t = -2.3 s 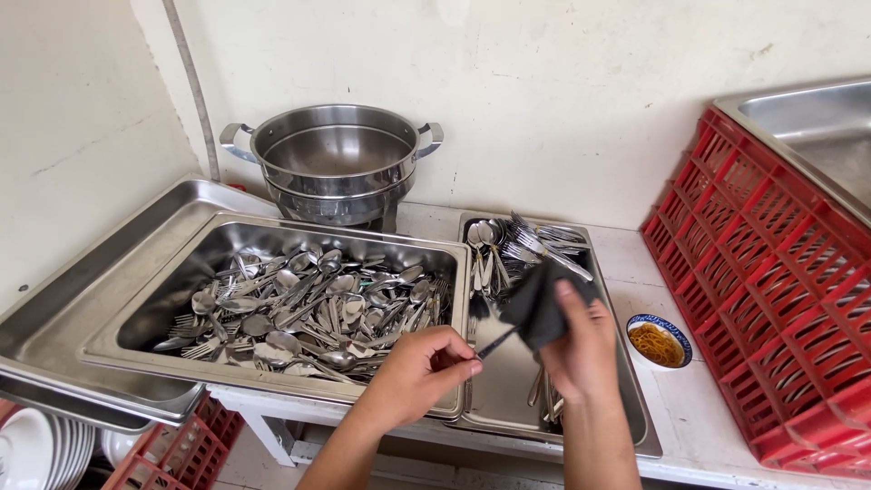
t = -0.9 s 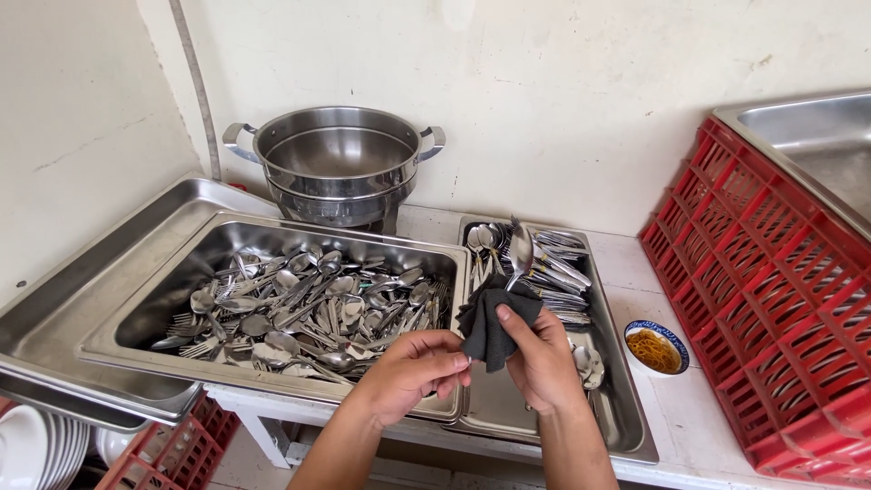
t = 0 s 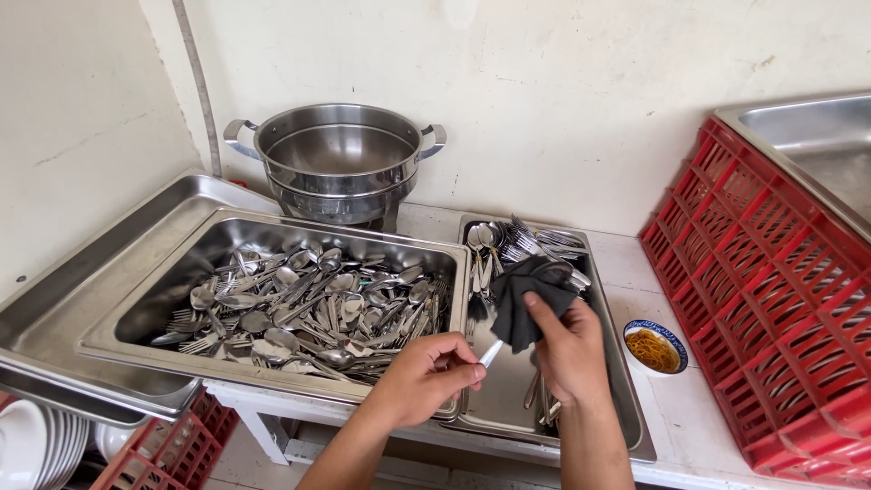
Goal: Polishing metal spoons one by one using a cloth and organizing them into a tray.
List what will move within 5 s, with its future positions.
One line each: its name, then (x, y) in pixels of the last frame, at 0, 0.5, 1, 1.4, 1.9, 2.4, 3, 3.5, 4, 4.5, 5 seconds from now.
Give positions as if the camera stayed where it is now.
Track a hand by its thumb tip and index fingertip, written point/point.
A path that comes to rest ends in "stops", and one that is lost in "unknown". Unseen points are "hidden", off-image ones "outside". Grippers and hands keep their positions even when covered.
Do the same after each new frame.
dark grey cloth: (531, 299) (537, 298) (499, 321) (551, 285) (539, 289) (506, 307) (501, 310) (494, 318) (515, 304) (538, 290) (544, 292)
metal spoon: (502, 340) (505, 340) (495, 299) (512, 337) (511, 339) (496, 337) (495, 333) (494, 309) (498, 343) (509, 342) (517, 340)
left hand: (480, 372)/(477, 380) (481, 384)/(481, 381) (480, 367)/(479, 351) (488, 384)/(495, 370) (485, 388)/(489, 376) (486, 377)/(480, 372) (483, 375)/(476, 373) (482, 368)/(482, 368) (488, 380)/(488, 376) (488, 385)/(487, 384) (493, 385)/(493, 385)
right hand: (531, 297)/(527, 290) (542, 297)/(538, 282) (499, 318)/(494, 311) (549, 285)/(551, 275) (537, 288)/(539, 274) (508, 307)/(502, 297) (501, 308)/(494, 298) (496, 311)/(488, 313) (517, 299)/(512, 305) (538, 288)/(535, 276) (545, 290)/(549, 275)

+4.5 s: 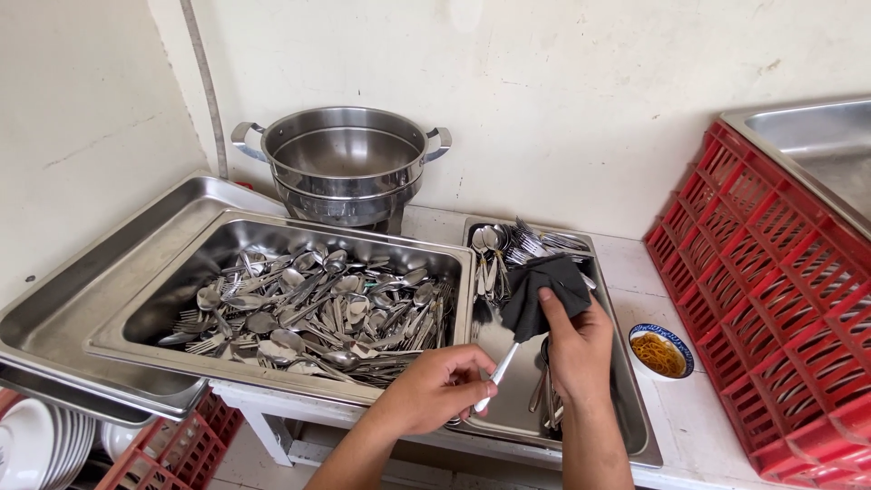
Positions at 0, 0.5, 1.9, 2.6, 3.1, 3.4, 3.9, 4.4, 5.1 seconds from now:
dark grey cloth: (544, 294) (551, 296) (811, 406) (668, 337) (555, 304) (540, 305) (529, 315) (443, 372) (430, 386)
metal spoon: (516, 346) (524, 345) (609, 382) (590, 387) stops
metal spoon: hidden hidden hidden hidden hidden hidden (382, 324) (435, 346) (420, 349)
left hand: (495, 389)/(493, 388) (499, 389)/(500, 389) (610, 415)/(594, 409) (481, 341)/(475, 333) (365, 345)/(358, 335) (360, 353)/(344, 357) (363, 316)/(365, 312) (419, 310)/(426, 305) (396, 302)/(405, 295)
right hand: (545, 292)/(542, 280) (552, 294)/(555, 280) (847, 423)/(838, 402) (697, 338)/(681, 325) (576, 304)/(564, 290) (563, 302)/(552, 289) (557, 318)/(540, 295) (452, 349)/(431, 332) (426, 371)/(416, 372)

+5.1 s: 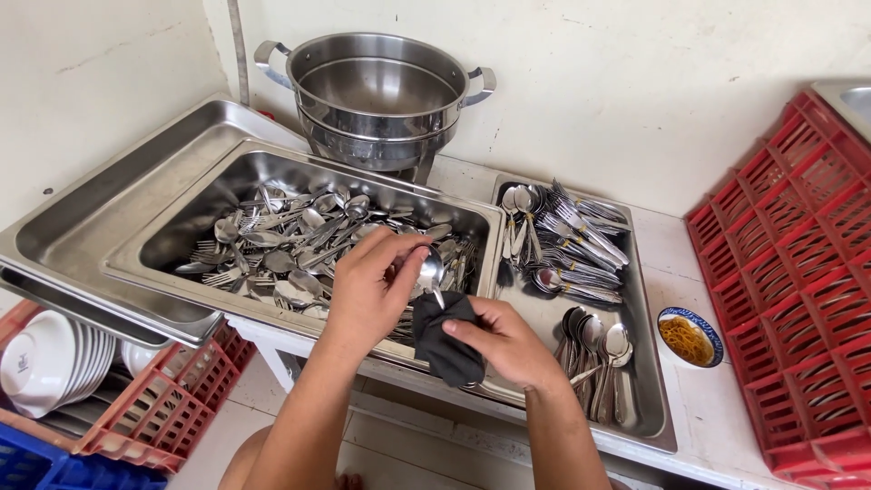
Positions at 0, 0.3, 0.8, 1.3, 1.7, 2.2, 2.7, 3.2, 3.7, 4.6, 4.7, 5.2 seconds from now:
dark grey cloth: (446, 338) (449, 332) (448, 322) (451, 316) (494, 279) (544, 262) (512, 261) (531, 261) (518, 271) (538, 258) (523, 274) (517, 277)
metal spoon: (440, 299) (447, 300) (448, 273) (383, 220) (473, 274) (507, 314) (500, 300) (511, 305) (508, 303) (514, 306) (513, 297) (514, 294)
left hand: (420, 248)/(430, 241) (430, 254)/(440, 247) (443, 266)/(448, 265) (381, 232)/(393, 224) (460, 287)/(467, 286) (500, 327)/(503, 333) (500, 318)/(497, 327) (503, 321)/(511, 327) (504, 322)/(503, 333) (506, 327)/(509, 334) (499, 325)/(505, 332) (501, 319)/(502, 331)
right hand: (443, 322)/(433, 323) (442, 319)/(433, 320) (447, 306)/(438, 307) (466, 290)/(452, 296) (524, 264)/(503, 267) (551, 259)/(546, 243) (525, 266)/(527, 253) (542, 263)/(540, 250) (527, 274)/(525, 257) (543, 267)/(545, 255) (528, 283)/(525, 276) (524, 277)/(514, 269)

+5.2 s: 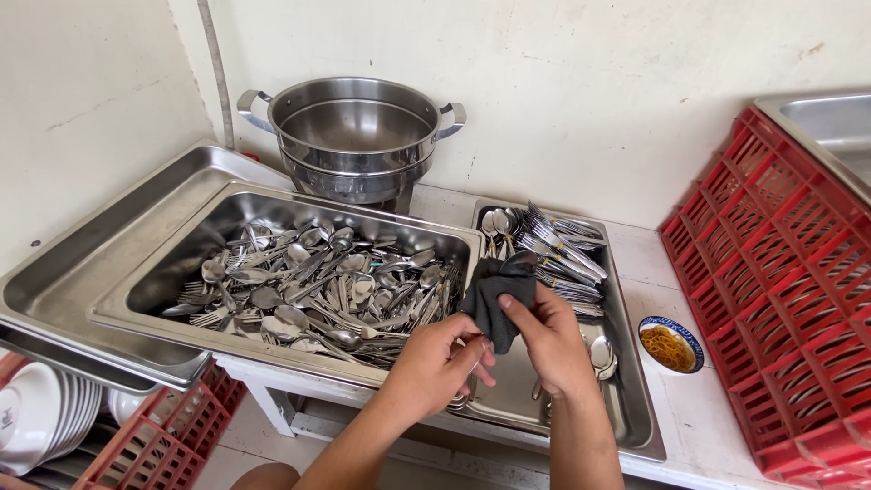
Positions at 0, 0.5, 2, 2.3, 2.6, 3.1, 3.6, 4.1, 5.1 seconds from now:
dark grey cloth: (498, 299) (491, 301) (521, 279) (535, 276) (558, 273) (549, 278) (547, 274) (565, 273) (521, 283)
metal spoon: (495, 316) (491, 313) (505, 322) (509, 321) (525, 322) (520, 321) (518, 317) (527, 312) (517, 298)
left hand: (485, 341)/(487, 353) (483, 343)/(484, 353) (489, 355)/(493, 367) (487, 354)/(491, 370) (491, 362)/(495, 378) (486, 361)/(487, 378) (479, 358)/(477, 375) (481, 356)/(483, 372) (485, 341)/(484, 356)
right hand: (504, 299)/(495, 292) (498, 298)/(489, 298) (537, 278)/(530, 266) (539, 285)/(550, 260) (562, 275)/(569, 255) (553, 280)/(556, 262) (554, 275)/(554, 265) (578, 274)/(577, 258) (536, 279)/(528, 266)

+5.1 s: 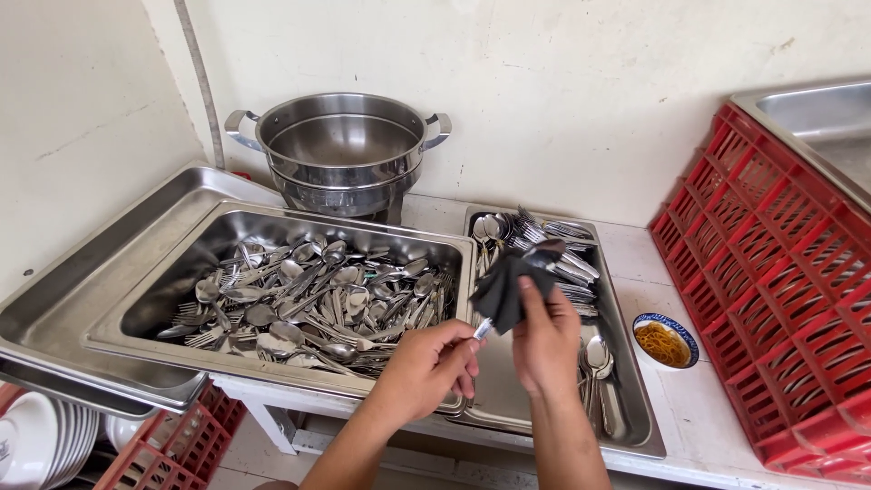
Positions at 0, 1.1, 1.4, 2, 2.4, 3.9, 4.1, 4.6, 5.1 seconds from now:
dark grey cloth: (510, 287) (473, 302) (510, 296) (538, 288) (554, 292) (567, 293) (543, 299) (518, 303) (475, 318)
metal spoon: (506, 302) (489, 274) (509, 296) (501, 318) (519, 316) (529, 326) (514, 319) (515, 303) (493, 272)
left hand: (476, 346)/(477, 361) (464, 333)/(458, 337) (477, 352)/(472, 358) (466, 353)/(464, 359) (474, 356)/(467, 363) (477, 355)/(471, 356) (480, 354)/(476, 355) (481, 363)/(477, 365) (455, 341)/(451, 346)
right hand: (525, 283)/(516, 270) (479, 301)/(471, 294) (525, 285)/(517, 276) (547, 282)/(540, 267) (570, 276)/(553, 265) (586, 274)/(571, 265) (551, 286)/(543, 276) (528, 294)/(523, 288) (475, 312)/(467, 308)

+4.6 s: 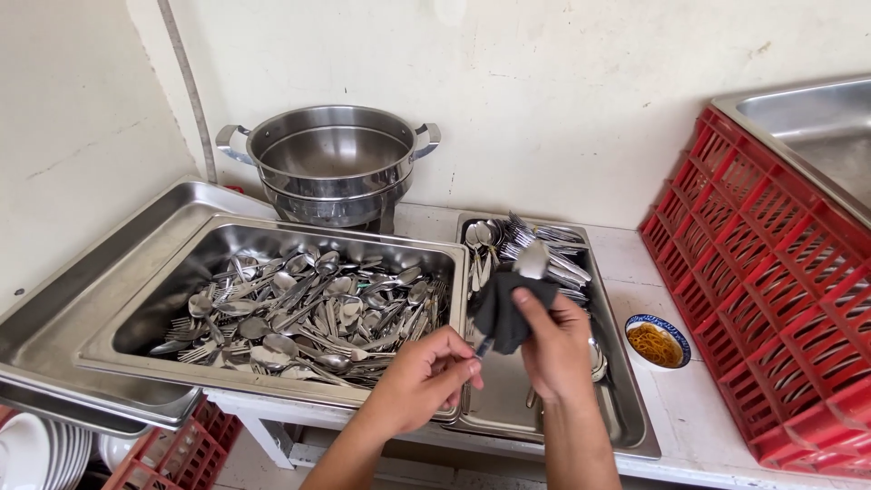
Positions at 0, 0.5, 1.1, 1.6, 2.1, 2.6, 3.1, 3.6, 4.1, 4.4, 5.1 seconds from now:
dark grey cloth: (509, 308) (466, 323) (535, 291) (492, 321) (570, 290) (545, 297) (494, 313) (499, 304) (542, 289) (498, 316) (510, 308)
metal spoon: (506, 308) (484, 278) (508, 327) (507, 299) (527, 327) (515, 327) (505, 295) (506, 303) (513, 328) (515, 301) (508, 303)
left hand: (474, 368)/(470, 370) (448, 347)/(444, 352) (482, 368)/(473, 371) (466, 358)/(456, 364) (475, 367)/(469, 374) (475, 371)/(471, 374) (470, 357)/(460, 360) (474, 357)/(468, 362) (478, 366)/(474, 373) (462, 346)/(456, 353) (461, 348)/(458, 353)
right hand: (519, 298)/(513, 292) (467, 318)/(459, 314) (551, 283)/(531, 274) (493, 317)/(483, 305) (581, 283)/(563, 275) (556, 285)/(547, 276) (497, 303)/(490, 288) (504, 300)/(497, 291) (558, 279)/(545, 268) (505, 311)/(496, 304) (519, 299)/(509, 307)

